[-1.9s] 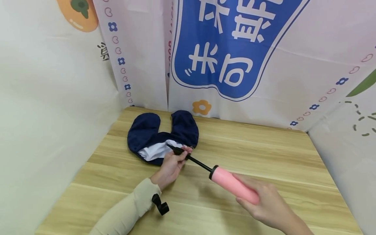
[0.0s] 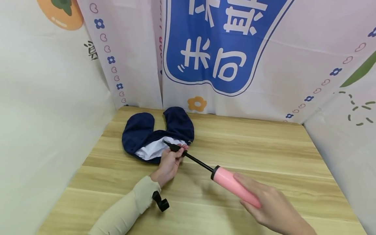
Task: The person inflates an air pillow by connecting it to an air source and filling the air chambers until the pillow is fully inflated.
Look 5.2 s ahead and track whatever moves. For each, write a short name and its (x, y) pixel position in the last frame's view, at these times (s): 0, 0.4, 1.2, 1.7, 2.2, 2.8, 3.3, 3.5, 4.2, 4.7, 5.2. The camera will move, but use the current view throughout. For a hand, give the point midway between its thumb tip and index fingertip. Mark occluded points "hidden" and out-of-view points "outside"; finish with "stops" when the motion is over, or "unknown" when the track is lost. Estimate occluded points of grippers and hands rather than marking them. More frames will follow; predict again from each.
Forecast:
navy U-shaped inflatable neck pillow: (157, 136) (160, 139) (160, 141) (158, 138) (159, 142) (155, 136) (157, 143) (156, 141) (155, 143) (153, 140) (151, 142)
pink hand pump with black nozzle: (223, 178) (201, 169) (208, 175) (212, 178) (203, 170) (222, 176) (199, 171) (211, 176) (195, 173) (214, 178) (194, 175)
left hand: (180, 149) (186, 153) (185, 154) (180, 151) (184, 154) (178, 147) (182, 153) (179, 150) (179, 155) (177, 151) (173, 155)
right hand: (228, 187) (204, 177) (211, 180) (221, 188) (210, 178) (229, 186) (206, 179) (218, 186) (200, 182) (220, 189) (197, 184)

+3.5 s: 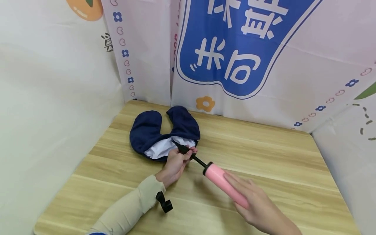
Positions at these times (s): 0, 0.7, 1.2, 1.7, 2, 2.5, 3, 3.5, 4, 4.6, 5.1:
pink hand pump with black nozzle: (217, 176) (201, 172) (220, 178) (200, 174) (218, 183) (199, 175) (215, 181) (198, 172) (216, 178) (213, 182) (198, 170)
left hand: (186, 148) (186, 153) (184, 149) (180, 152) (176, 148) (182, 155) (182, 150) (181, 151) (183, 150) (180, 150) (182, 151)
right hand: (224, 187) (206, 181) (226, 190) (203, 183) (223, 195) (204, 185) (221, 193) (202, 182) (222, 190) (218, 193) (202, 180)

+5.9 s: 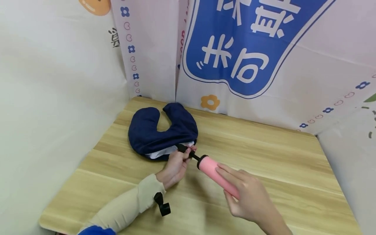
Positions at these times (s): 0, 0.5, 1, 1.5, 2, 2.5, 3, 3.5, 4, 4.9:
pink hand pump with black nozzle: (211, 169) (212, 173) (209, 172) (217, 178) (205, 170) (226, 182) (200, 169) (212, 174) (201, 170) (206, 167)
right hand: (215, 180) (217, 185) (210, 180) (222, 191) (207, 179) (229, 192) (203, 177) (216, 183) (204, 178) (208, 175)

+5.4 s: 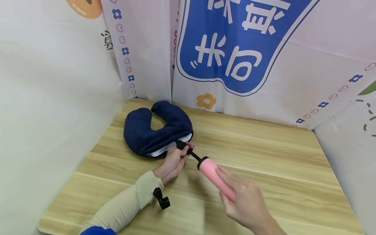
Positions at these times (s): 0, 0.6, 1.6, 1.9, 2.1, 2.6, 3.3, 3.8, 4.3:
pink hand pump with black nozzle: (210, 170) (210, 174) (219, 178) (209, 174) (201, 170) (220, 176) (214, 175) (201, 162) (222, 170)
right hand: (214, 181) (213, 184) (222, 189) (211, 182) (204, 178) (223, 187) (217, 184) (202, 169) (225, 180)

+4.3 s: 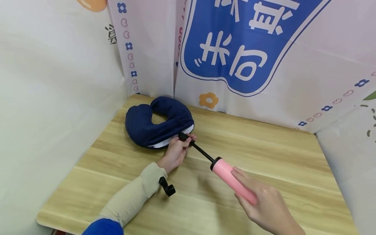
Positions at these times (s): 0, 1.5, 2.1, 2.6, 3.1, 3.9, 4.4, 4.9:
navy U-shaped inflatable neck pillow: (159, 129) (162, 133) (163, 131) (162, 132) (162, 132) (164, 135) (166, 132) (176, 140)
pink hand pump with black nozzle: (223, 170) (209, 162) (214, 163) (213, 161) (217, 161) (225, 161) (265, 170) (274, 163)
left hand: (188, 139) (188, 145) (173, 135) (173, 137) (173, 139) (173, 140) (173, 138) (184, 149)
right hand: (226, 180) (208, 166) (215, 167) (215, 164) (193, 150) (200, 155) (234, 153) (249, 146)

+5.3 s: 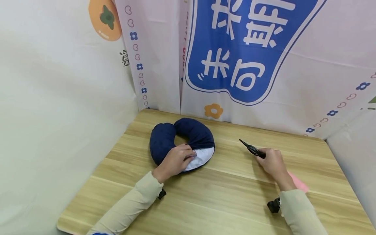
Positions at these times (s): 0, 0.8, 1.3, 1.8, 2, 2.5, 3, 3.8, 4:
pink hand pump with black nozzle: (276, 167) (271, 173) stops
right hand: (250, 153) (247, 150) (214, 157) (195, 161) (194, 161) (191, 160) stops

